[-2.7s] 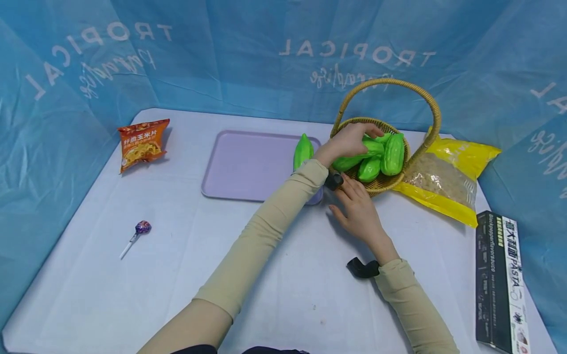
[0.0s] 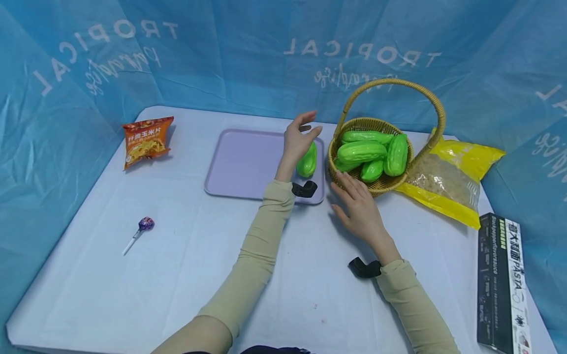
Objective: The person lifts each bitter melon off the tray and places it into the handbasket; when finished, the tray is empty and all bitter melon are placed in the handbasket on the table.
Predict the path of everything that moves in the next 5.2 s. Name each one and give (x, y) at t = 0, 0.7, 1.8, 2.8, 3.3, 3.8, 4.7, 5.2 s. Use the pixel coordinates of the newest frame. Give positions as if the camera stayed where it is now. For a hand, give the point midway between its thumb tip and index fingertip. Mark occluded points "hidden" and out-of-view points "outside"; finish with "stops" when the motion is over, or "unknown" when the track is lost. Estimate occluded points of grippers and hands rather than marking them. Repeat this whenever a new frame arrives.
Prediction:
green bitter melon: (307, 159) (307, 159) (308, 157) (307, 137) (307, 123) (311, 106) (376, 103) (398, 131)
left hand: (312, 120) (308, 135) (305, 145) (301, 126) (301, 113) (305, 97) (374, 99) (399, 122)

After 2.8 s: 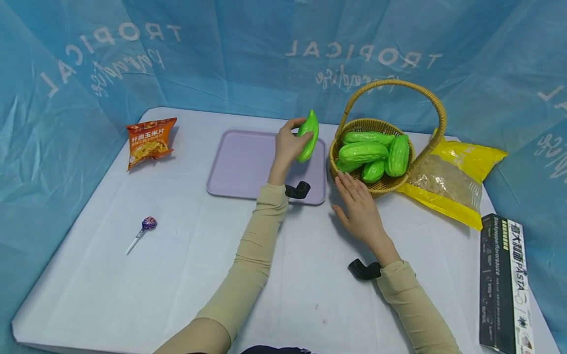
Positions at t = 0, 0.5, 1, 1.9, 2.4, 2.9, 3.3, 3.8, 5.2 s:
green bitter melon: (308, 137) (308, 123) (312, 106) (376, 104) (398, 131) (397, 161) (395, 165) (391, 164) (394, 170)
left hand: (303, 127) (302, 114) (306, 98) (375, 100) (400, 122) (402, 147) (394, 154) (388, 150) (395, 160)

